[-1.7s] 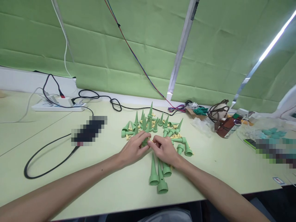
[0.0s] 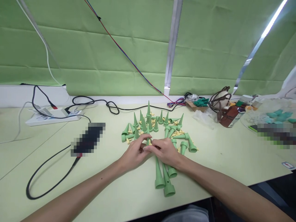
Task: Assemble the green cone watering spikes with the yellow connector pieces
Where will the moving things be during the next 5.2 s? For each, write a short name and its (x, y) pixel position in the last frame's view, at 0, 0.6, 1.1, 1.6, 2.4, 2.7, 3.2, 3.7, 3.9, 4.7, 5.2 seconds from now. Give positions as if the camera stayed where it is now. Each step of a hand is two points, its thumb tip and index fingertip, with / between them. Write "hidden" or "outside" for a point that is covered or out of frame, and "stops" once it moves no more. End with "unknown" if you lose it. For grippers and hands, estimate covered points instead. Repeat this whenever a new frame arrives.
green cone watering spike: (148, 140) (147, 135) (146, 135) (149, 139) (145, 131) (145, 128) (145, 129) (142, 133) stops
yellow connector piece: (151, 142) (152, 144) (150, 142) (153, 147) (150, 139) (147, 137) (144, 135) hidden hidden hidden hidden
green cone watering spike: (156, 125) (156, 125) (156, 125) (156, 125) (156, 125) (156, 125) (156, 125) (156, 125) (156, 126) (148, 133) (149, 131)
left hand: (151, 147)/(152, 139) (149, 146)/(153, 144) (147, 143)/(151, 142) (152, 148)/(154, 145) (146, 140)/(150, 137) (144, 138)/(148, 137) (143, 137)/(146, 133) (150, 144)/(151, 147) (150, 145)/(152, 147) (152, 149)/(157, 149) (152, 148)/(158, 147)
right hand: (147, 146)/(158, 153) (150, 146)/(154, 150) (149, 144)/(152, 146) (154, 142)/(162, 145) (161, 142)/(169, 148) (160, 143)/(168, 149) (160, 142)/(167, 149) (161, 123)/(159, 118) (156, 122)/(155, 119) (147, 126)/(150, 131) (155, 121)/(153, 123)

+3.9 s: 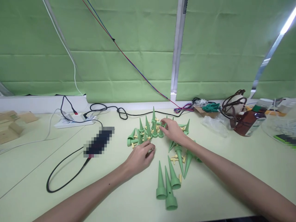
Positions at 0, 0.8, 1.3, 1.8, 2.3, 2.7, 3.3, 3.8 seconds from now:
green cone watering spike: (161, 131) (152, 138) stops
right hand: (161, 127)/(161, 124) (151, 131)/(154, 136) (159, 126)/(158, 128) (159, 125)/(157, 126) (165, 132)/(159, 133) stops

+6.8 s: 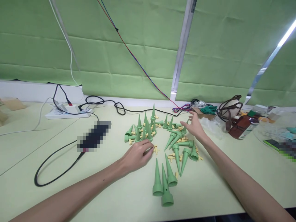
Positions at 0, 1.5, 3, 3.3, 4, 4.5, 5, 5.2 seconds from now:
green cone watering spike: (185, 128) (180, 125) stops
green cone watering spike: (178, 131) (178, 131) (177, 133) (177, 129) (155, 139) (149, 144) stops
left hand: (152, 149)/(153, 153) (154, 150)/(156, 152) (153, 150)/(157, 150) (153, 149)/(156, 150) (153, 145)/(153, 142) (152, 147)/(144, 152) stops
right hand: (181, 121)/(188, 112) (174, 122)/(172, 123) (183, 134)/(178, 133) (184, 129)/(180, 129) (160, 143)/(157, 145) (159, 146)/(156, 146) (178, 129)/(174, 128) (182, 132)/(175, 130)

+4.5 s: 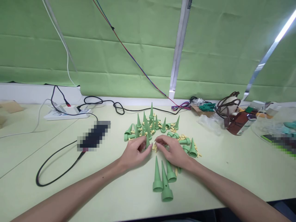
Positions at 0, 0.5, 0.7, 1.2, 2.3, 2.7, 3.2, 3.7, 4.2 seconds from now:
right hand: (157, 144)/(155, 144) (176, 127)/(173, 126) (181, 129)/(174, 128) (179, 131)/(172, 131) (157, 151)/(156, 149) (157, 152)/(156, 149) (158, 149)/(156, 150) (158, 146)/(151, 147) (157, 145)/(154, 149)

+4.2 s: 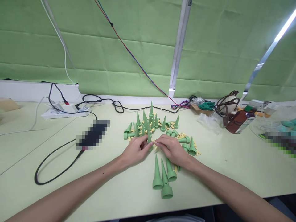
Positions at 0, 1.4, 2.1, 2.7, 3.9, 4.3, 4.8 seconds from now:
green cone watering spike: (149, 139) (149, 142) (149, 144) (150, 145) (154, 145) (155, 143) (155, 146)
yellow connector piece: (155, 146) (154, 143) (154, 145) (155, 145) (159, 140) stops
left hand: (153, 143)/(145, 149) (152, 139)/(143, 147) (152, 141)/(142, 148) (152, 142)/(142, 149) (148, 145)/(156, 140) (151, 144)/(152, 143) (151, 144)/(149, 149)
right hand: (157, 143)/(154, 147) (156, 144)/(155, 147) (155, 146)/(155, 149) (156, 147)/(159, 153) (160, 139)/(160, 145) stops

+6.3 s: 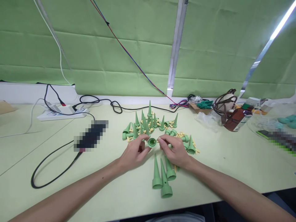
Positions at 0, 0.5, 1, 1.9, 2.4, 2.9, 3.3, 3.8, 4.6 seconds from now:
left hand: (148, 146)/(150, 140) (144, 144)/(142, 156) (145, 145)/(145, 155) (152, 151)/(153, 148) (153, 152)/(155, 142) (153, 149)/(155, 143) (152, 147)/(157, 140) (149, 147)/(151, 138) (148, 143)/(144, 153)

